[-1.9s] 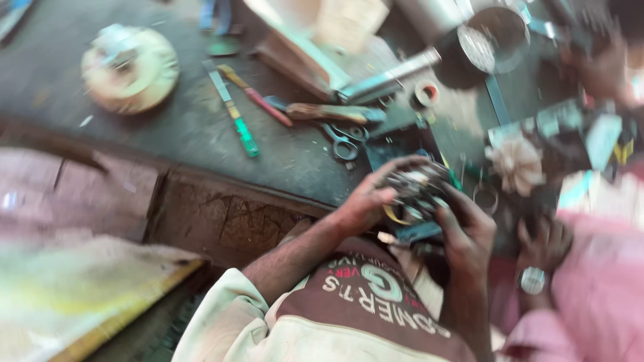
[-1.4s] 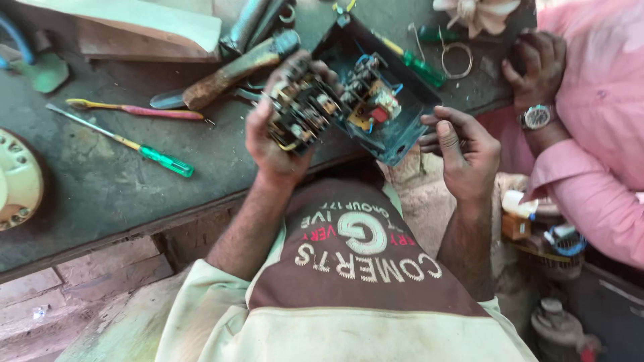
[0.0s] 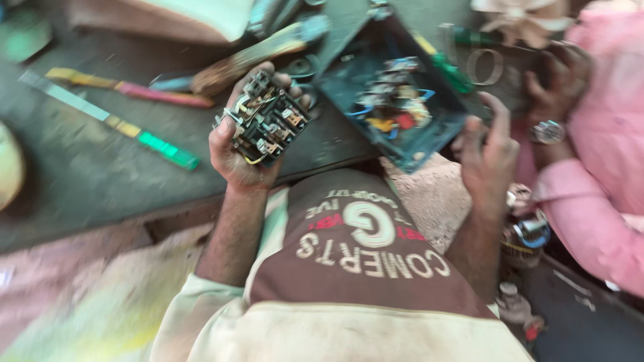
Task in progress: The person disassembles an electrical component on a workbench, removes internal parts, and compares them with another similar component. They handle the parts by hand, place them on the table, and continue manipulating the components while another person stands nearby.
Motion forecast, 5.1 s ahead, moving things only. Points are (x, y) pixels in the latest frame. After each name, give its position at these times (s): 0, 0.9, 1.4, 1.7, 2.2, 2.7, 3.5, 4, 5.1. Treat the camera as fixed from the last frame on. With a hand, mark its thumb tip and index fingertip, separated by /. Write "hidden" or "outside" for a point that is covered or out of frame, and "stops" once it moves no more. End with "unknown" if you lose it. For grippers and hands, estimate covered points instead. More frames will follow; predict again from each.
black contactor block with metal contacts: (264, 119) (126, 161) (189, 153) (191, 150) (209, 132) (218, 130) (249, 129) (250, 133) (273, 134)
open dark metal box with wiring: (394, 93) (537, 107) (439, 115) (401, 100) (364, 89) stops
left hand: (222, 125)/(262, 69) (66, 200)/(90, 117) (141, 170)/(172, 97) (152, 166)/(179, 96) (160, 146)/(197, 82) (165, 142)/(207, 78) (201, 135)/(246, 81) (200, 142)/(248, 83) (230, 137)/(270, 87)
right hand: (466, 116)/(482, 95) (553, 180)/(581, 130) (466, 174)/(499, 128) (434, 160)/(466, 118) (395, 160)/(415, 125) (431, 142)/(420, 135) (462, 155)/(478, 108) (345, 162)/(365, 126) (385, 157)/(388, 135)

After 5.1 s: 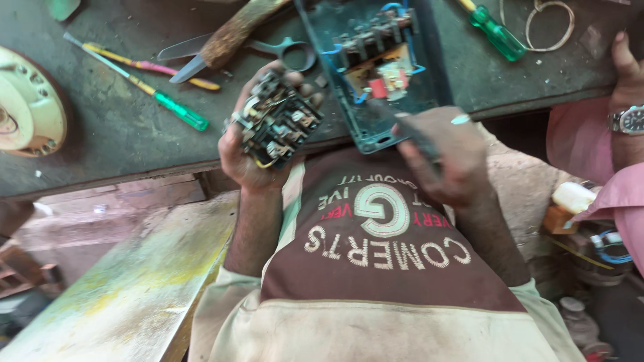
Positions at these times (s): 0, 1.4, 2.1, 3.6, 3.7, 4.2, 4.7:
black contactor block with metal contacts: (277, 121) (271, 121) (291, 134) hidden hidden hidden hidden
open dark metal box with wiring: (374, 65) (372, 65) (388, 74) (383, 36) (383, 34) (385, 38) (391, 43)
dark grey flat cover plate: (408, 131) (413, 171) (465, 104) (472, 75) (471, 76) (479, 83) (477, 76)
left hand: (229, 127)/(274, 70) (234, 117)/(265, 77) (249, 138)/(285, 90) (364, 92)/(348, 50) (361, 93)/(348, 56) (362, 96)/(340, 70) (363, 98)/(348, 78)
right hand: (403, 141)/(407, 115) (430, 180)/(408, 168) (478, 118)/(450, 93) outside outside outside outside

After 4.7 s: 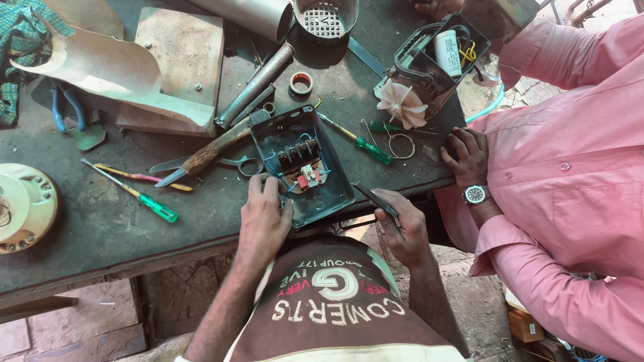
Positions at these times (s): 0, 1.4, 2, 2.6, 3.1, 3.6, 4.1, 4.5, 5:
open dark metal box with wiring: (302, 166) (292, 167) (292, 167) (292, 167) (292, 167) (292, 167) (298, 173) (291, 170) (287, 173)
dark grey flat cover plate: (375, 200) (345, 207) (403, 198) (376, 181) (349, 181) (254, 196) stops
left hand: (291, 202)/(280, 189) (325, 194)/(326, 185) (369, 196)/(378, 161) (372, 185)/(371, 161) (338, 186)/(336, 164) (244, 192)/(239, 176) (244, 195)/(231, 178) (247, 196)/(233, 178) (251, 195)/(238, 177)
right hand: (454, 147)/(447, 137) (463, 148)/(454, 141) (459, 151)/(452, 140) (462, 158)/(453, 147) (361, 212)/(382, 177) (375, 200)/(363, 182) (322, 229)/(332, 220) (310, 216)/(324, 209) (307, 213)/(323, 210)

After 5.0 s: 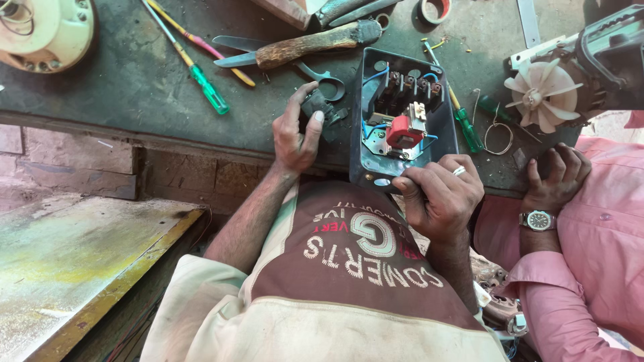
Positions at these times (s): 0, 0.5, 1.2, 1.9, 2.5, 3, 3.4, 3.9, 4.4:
open dark metal box with wiring: (402, 119) (399, 117) (392, 116) (387, 128) stops
dark grey flat cover plate: (322, 114) (320, 117) (328, 119) (382, 112) (413, 83) (410, 88) (421, 86) (476, 78) (457, 81)
light grey flat cover plate: hidden hidden hidden hidden (353, 129) (375, 118) (377, 107) (379, 96) (377, 101)
left hand: (317, 112)/(311, 84) (314, 113)/(317, 86) (328, 110)/(336, 86) (369, 115)/(367, 76) (344, 98)/(356, 83) (348, 104)/(365, 84) (362, 111)/(363, 75) (352, 99)/(361, 72) (354, 102)/(366, 72)
right hand: (391, 173)/(409, 177) (381, 187)/(390, 183) (377, 188)/(390, 176) (389, 161)/(424, 116) (426, 112)/(438, 81) (425, 116)/(433, 84) (436, 114)/(441, 84) (504, 102)/(482, 80) (492, 102)/(463, 86)

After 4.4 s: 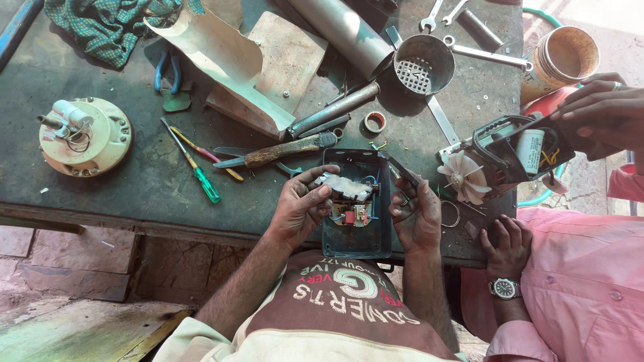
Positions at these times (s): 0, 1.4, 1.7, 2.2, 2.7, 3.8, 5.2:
dark grey flat cover plate: (402, 172) (404, 153) (401, 146) (370, 152) (421, 142) (355, 178) (339, 203)
light grey flat cover plate: (343, 187) (341, 163) (345, 165) (350, 171) (308, 150) (331, 190) hidden
left hand: (326, 188)/(334, 168) (317, 160)/(329, 154) (324, 166)/(333, 154) (342, 177)/(341, 151) (290, 158)/(290, 135) (328, 202)/(327, 173) (318, 199)/(326, 182)
right hand: (430, 185)/(408, 175) (429, 163)/(419, 148) (428, 159)/(415, 143) (397, 162)/(383, 144) (451, 155)/(431, 133) (380, 192)/(370, 165) (354, 225)/(359, 196)

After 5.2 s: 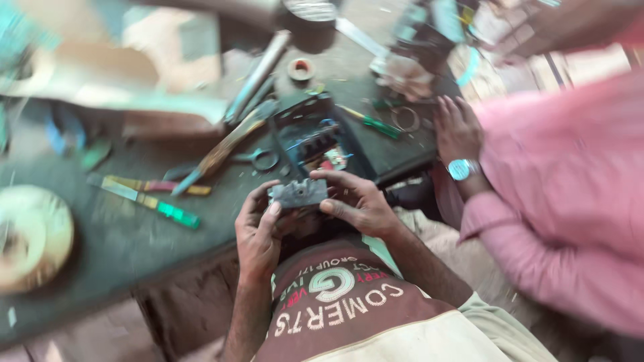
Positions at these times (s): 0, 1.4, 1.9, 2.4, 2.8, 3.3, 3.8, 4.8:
dark grey flat cover plate: (300, 193) (337, 172) (342, 168) (344, 168) (343, 169) (340, 172) (334, 177) (334, 180)
left hand: (276, 201)/(276, 180) (320, 181)/(322, 160) (323, 176)/(320, 156) (322, 176)/(322, 156) (321, 178)/(320, 159) (323, 179)/(319, 159) (321, 179)/(321, 164) (321, 182)/(319, 170)
right hand: (326, 207)/(316, 175) (358, 193)/(354, 152) (359, 189)/(360, 145) (363, 188)/(364, 143) (360, 189)/(361, 144) (361, 185)/(358, 148) (355, 190)/(350, 154) (354, 190)/(348, 157)

